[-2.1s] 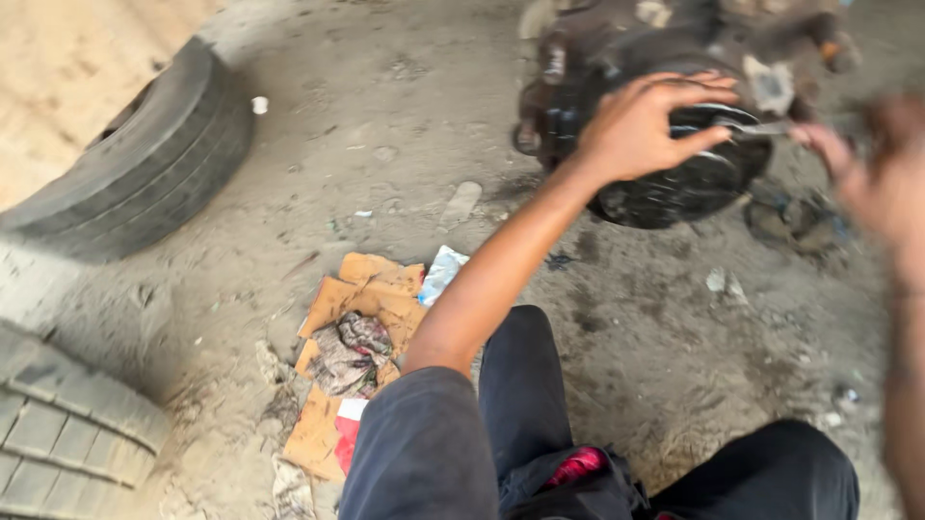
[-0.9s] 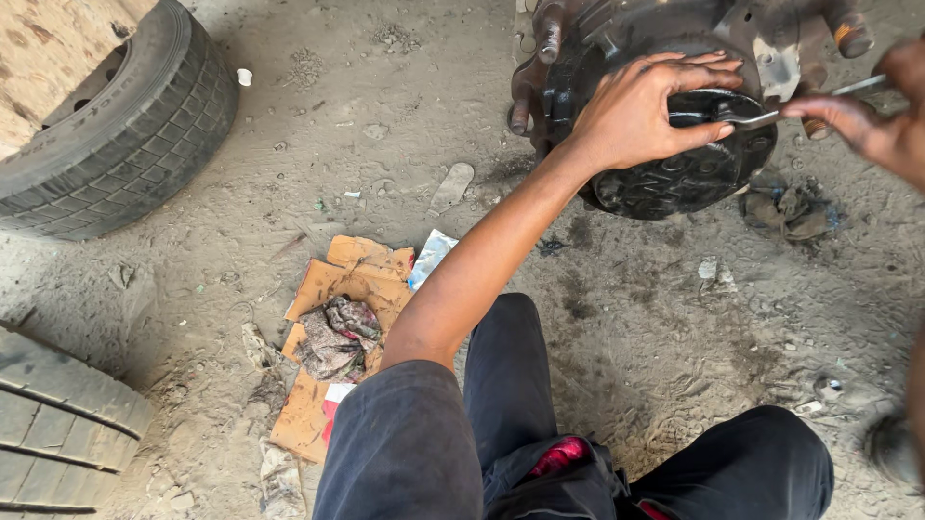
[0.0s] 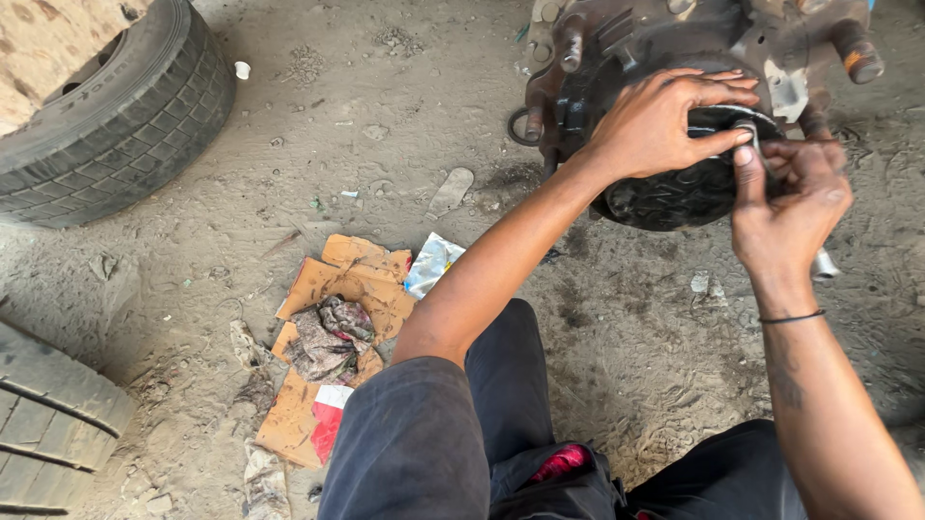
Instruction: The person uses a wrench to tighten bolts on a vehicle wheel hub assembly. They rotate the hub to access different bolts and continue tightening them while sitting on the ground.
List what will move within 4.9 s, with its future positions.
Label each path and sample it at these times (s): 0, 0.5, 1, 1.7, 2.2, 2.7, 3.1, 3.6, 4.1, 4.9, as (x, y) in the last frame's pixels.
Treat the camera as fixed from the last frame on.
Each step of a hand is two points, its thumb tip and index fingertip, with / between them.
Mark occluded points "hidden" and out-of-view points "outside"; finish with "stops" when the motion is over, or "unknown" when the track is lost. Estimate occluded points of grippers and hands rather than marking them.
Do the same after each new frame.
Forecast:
silver metal wrench: (783, 199) (826, 128) (833, 122) (773, 196) (769, 200) (846, 98) (805, 206) (814, 184) (834, 108) (836, 165)
right hand: (750, 154)/(762, 161) (761, 137)/(788, 133) (770, 141)/(796, 123) (811, 204)/(839, 188) (780, 201)/(767, 221) (851, 112)/(877, 105) (789, 176)/(787, 198) (805, 155)/(819, 172) (828, 117)/(843, 130) (818, 159)/(824, 173)

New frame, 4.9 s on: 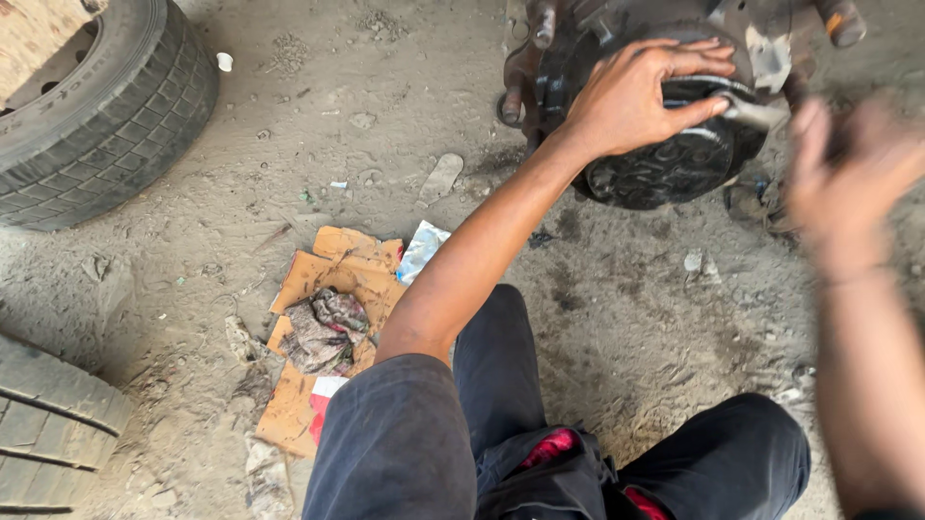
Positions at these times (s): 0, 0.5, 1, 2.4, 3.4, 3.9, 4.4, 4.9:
silver metal wrench: (817, 134) (833, 70) (840, 141) (854, 136) (867, 72) (878, 98) (758, 176) (846, 84)
right hand: (799, 128)/(806, 143) (837, 68)/(862, 78) (811, 125)/(841, 155) (832, 120)/(858, 147) (786, 115)/(864, 98) (792, 131)/(857, 124) (754, 171)/(750, 168) (856, 126)/(833, 118)

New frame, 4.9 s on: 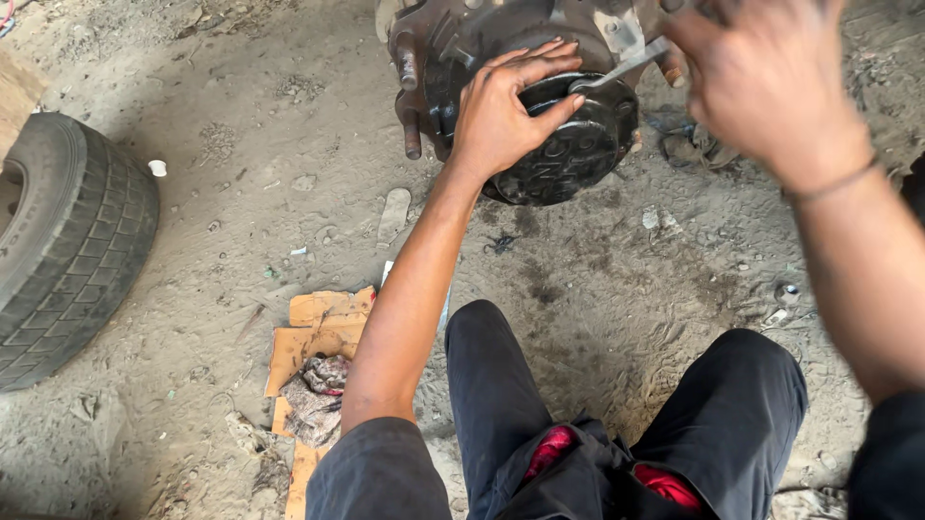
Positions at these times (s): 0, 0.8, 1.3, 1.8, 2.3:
silver metal wrench: (679, 42) (669, 140) (652, 28) (689, 108) (640, 152)
right hand: (702, 76)/(681, 74) (683, 139)/(657, 135) (724, 83)/(690, 74) (694, 127)/(669, 120) (668, 166)/(636, 140)

